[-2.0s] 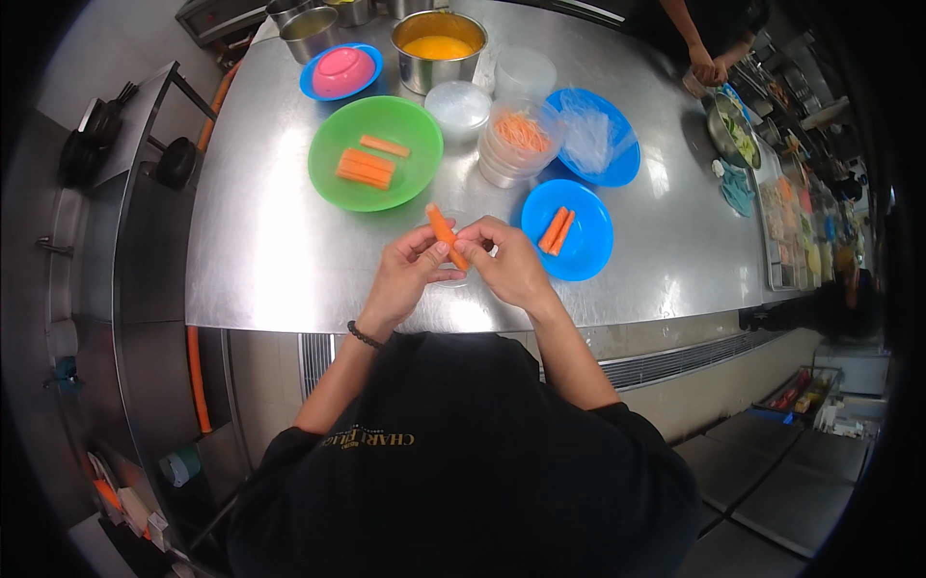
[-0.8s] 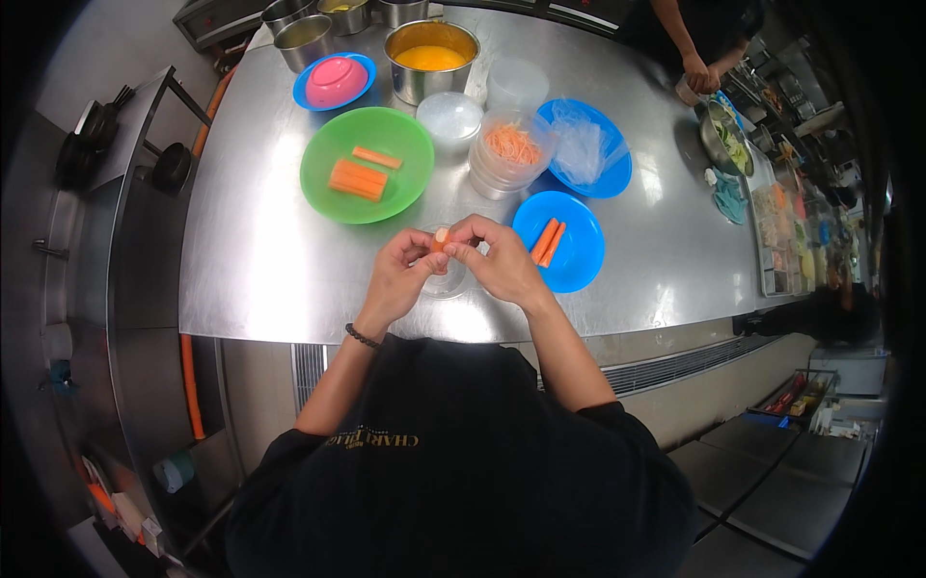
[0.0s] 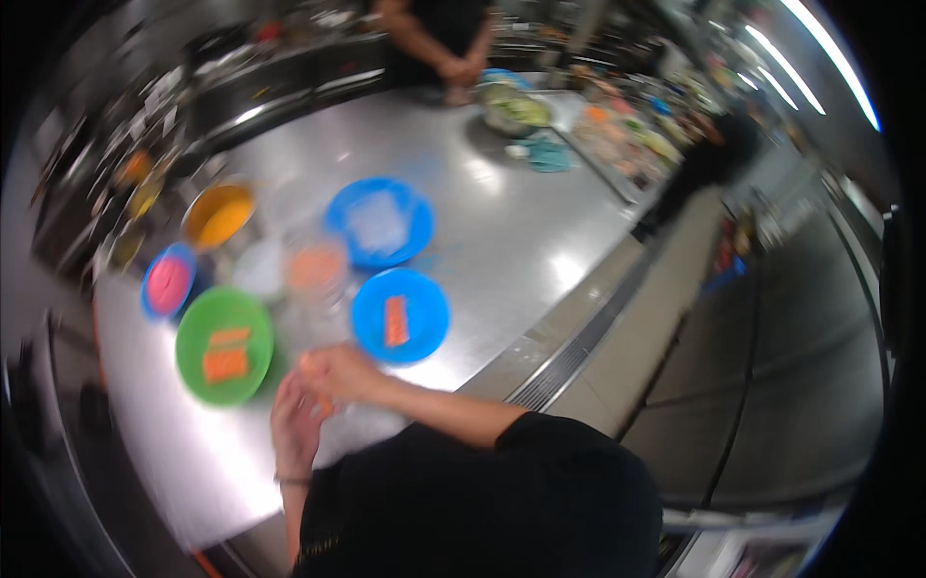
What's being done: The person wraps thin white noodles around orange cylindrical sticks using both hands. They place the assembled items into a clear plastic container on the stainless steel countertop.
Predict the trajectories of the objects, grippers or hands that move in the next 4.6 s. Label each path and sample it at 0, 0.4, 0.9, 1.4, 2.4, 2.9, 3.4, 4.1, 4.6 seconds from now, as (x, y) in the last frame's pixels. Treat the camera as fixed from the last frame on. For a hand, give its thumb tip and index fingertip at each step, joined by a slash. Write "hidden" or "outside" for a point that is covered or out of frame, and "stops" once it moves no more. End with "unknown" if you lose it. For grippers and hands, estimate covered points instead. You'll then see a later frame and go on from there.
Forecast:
orange and white crab stick: (317, 386) (298, 382) (287, 393) (294, 372) (308, 379) (308, 377) (301, 379) stops
left hand: (297, 392)/(303, 372) (296, 386)/(294, 375) (291, 396)/(287, 379) (283, 374)/(287, 359) (298, 382)/(301, 375) (300, 384)/(302, 372) (294, 379)/(294, 374) (274, 387)/(288, 374) (278, 386)/(290, 377)
right hand: (303, 380)/(315, 384) (315, 367)/(312, 361) (390, 215)/(399, 202) (384, 254)/(382, 251) (310, 375)/(310, 377) (316, 370)/(306, 358) (314, 378)/(316, 371) (296, 386)/(295, 359) (301, 374)/(296, 361)

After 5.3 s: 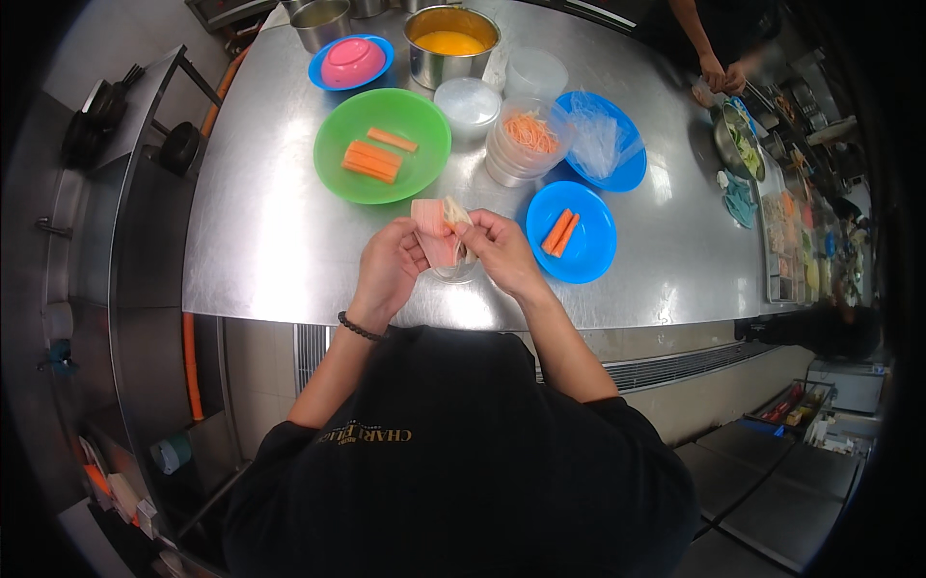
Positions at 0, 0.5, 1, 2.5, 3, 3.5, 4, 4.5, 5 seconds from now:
orange and white crab stick: (438, 231) (423, 223) (404, 230) (400, 232) (399, 236) (398, 232) (400, 235) (400, 232) (386, 225)
left hand: (412, 220)/(425, 222) (426, 226)/(426, 215) (442, 227)/(449, 228) (430, 233)/(428, 238) (435, 242)/(426, 248) (434, 235)/(427, 238) (436, 238)/(427, 243) (434, 238)/(428, 241) (420, 242)/(407, 245)
right hand: (458, 228)/(450, 229) (473, 221)/(461, 215) (502, 208)/(476, 196) (450, 235)/(448, 234) (447, 238)/(445, 236) (447, 232)/(443, 236) (448, 233)/(440, 240) (446, 231)/(440, 242) (447, 225)/(442, 239)

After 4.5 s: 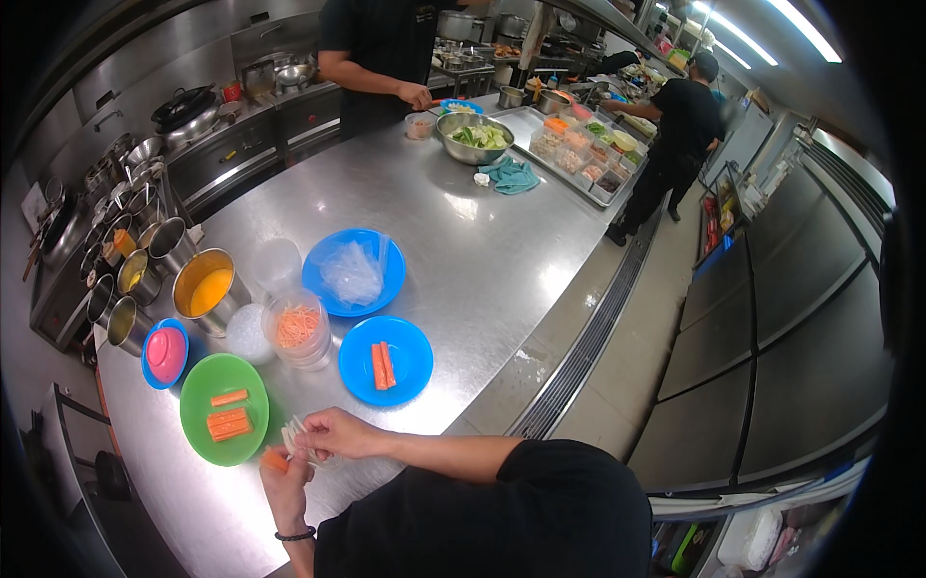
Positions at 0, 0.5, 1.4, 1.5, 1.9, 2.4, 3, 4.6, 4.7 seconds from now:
orange and white crab stick: (275, 461) (263, 462) (279, 456) (287, 453) (297, 452) (273, 436) (279, 421) (311, 411) (310, 409)
left hand: (298, 449)/(298, 452) (294, 457)/(289, 464) (302, 452)/(299, 457) (311, 452)/(308, 456) (313, 451)/(312, 455) (290, 429)/(295, 434) (299, 419)/(304, 425) (315, 407)/(320, 405) (315, 406)/(321, 406)
right hand: (300, 439)/(307, 447) (297, 435)/(305, 444) (303, 433)/(305, 442) (302, 442)/(305, 449) (310, 444)/(310, 445) (328, 403)/(324, 399) (322, 394)/(325, 397) (321, 393)/(317, 391) (323, 391)/(319, 390)

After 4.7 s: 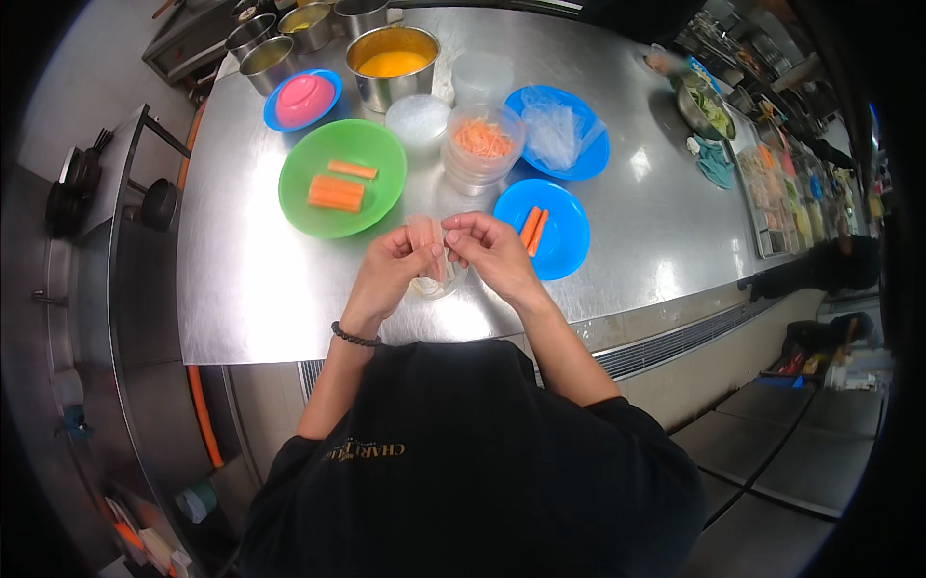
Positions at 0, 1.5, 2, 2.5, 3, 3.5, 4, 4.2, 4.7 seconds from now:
orange and white crab stick: (427, 246) (403, 254) (393, 255) (402, 253) (401, 251) (392, 251) (403, 255) (349, 248) (387, 250)
left hand: (435, 246)/(439, 249) (419, 259)/(423, 266) (408, 252)/(412, 264) (414, 257)/(419, 260) (415, 253)/(418, 264) (404, 246)/(401, 258) (414, 257)/(415, 267) (365, 248)/(373, 246) (393, 254)/(395, 238)
right hand: (452, 236)/(445, 233) (436, 257)/(433, 256) (460, 246)/(456, 238) (427, 262)/(425, 264) (441, 250)/(435, 249) (433, 246)/(428, 250) (424, 249)/(417, 248) (429, 261)/(425, 255) (432, 285)/(422, 265)

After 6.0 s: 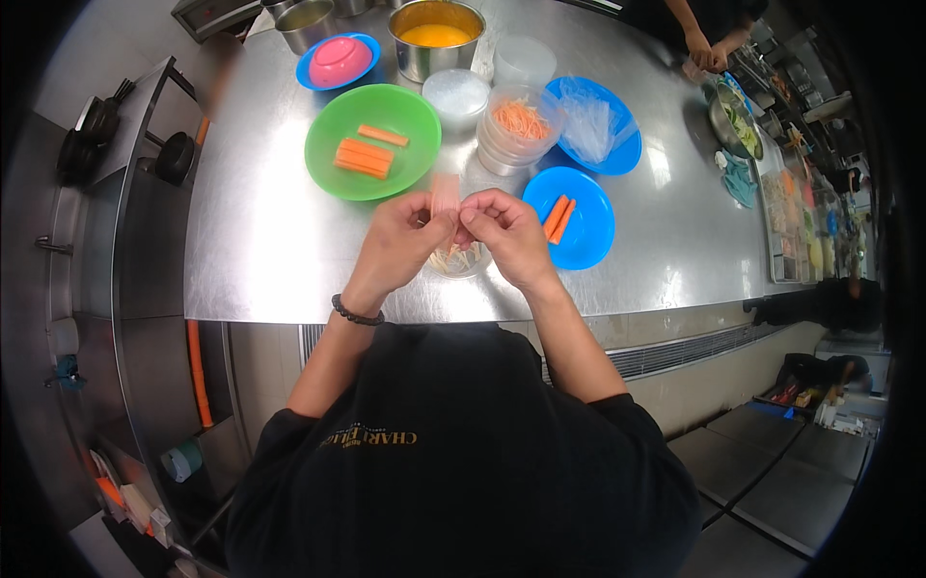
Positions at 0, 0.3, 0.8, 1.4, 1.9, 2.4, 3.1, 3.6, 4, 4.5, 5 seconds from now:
orange and white crab stick: (444, 207) (443, 202) (454, 201) (453, 195) (429, 198) (427, 196) (422, 183) (411, 181) (453, 193) (477, 190) (474, 193)
left hand: (452, 215)/(458, 217) (453, 210)/(457, 214) (462, 212)/(462, 214) (461, 204)/(462, 205) (440, 196)/(445, 202) (418, 185)/(428, 188) (414, 183)/(422, 178) (411, 189)/(416, 177) (455, 205)/(461, 191) (481, 205)/(485, 204) (480, 208)/(481, 207)
right hand: (468, 216)/(462, 211) (483, 200)/(477, 195) (468, 210)/(466, 209) (471, 205)/(467, 206) (500, 191)/(498, 181) (478, 193)/(471, 194) (457, 216)/(455, 215) (471, 246)/(463, 238) (470, 205)/(468, 200) (490, 205)/(486, 201) (489, 206)/(487, 205)

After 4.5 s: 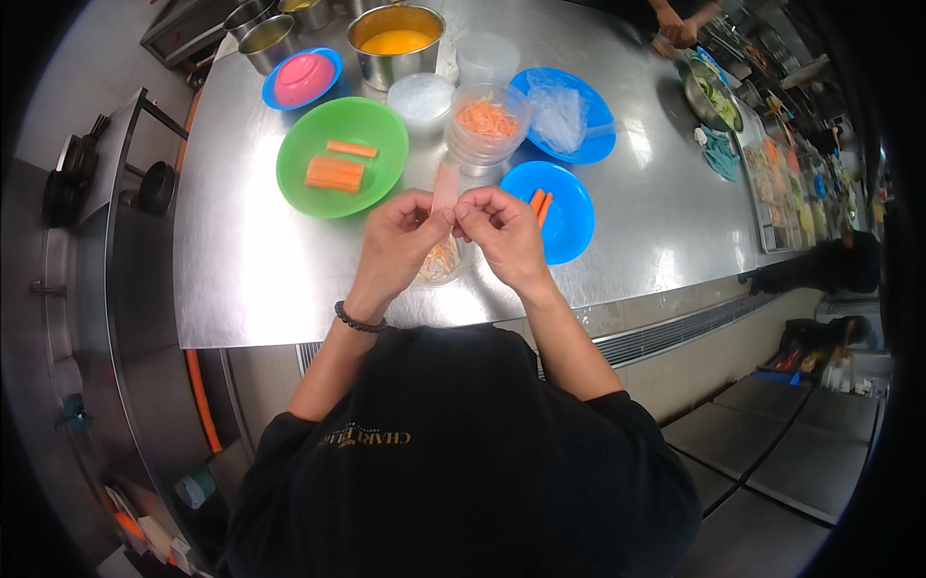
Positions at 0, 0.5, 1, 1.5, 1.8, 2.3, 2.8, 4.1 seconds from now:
orange and white crab stick: (444, 198) (442, 202) (446, 206) (444, 206) (441, 209) (437, 210) (432, 210) (431, 219)
left hand: (449, 213)/(453, 212) (449, 217)/(450, 215) (444, 213)/(450, 216) (447, 215)/(450, 215) (449, 222)/(453, 221) (445, 220)/(450, 221) (435, 221)/(440, 222) (435, 224)/(439, 225)
right hand: (459, 212)/(455, 208) (459, 212)/(457, 211) (480, 204)/(480, 199) (460, 216)/(454, 211) (461, 219)/(456, 218) (457, 215)/(451, 215) (448, 220)/(446, 217) (474, 202)/(471, 198)

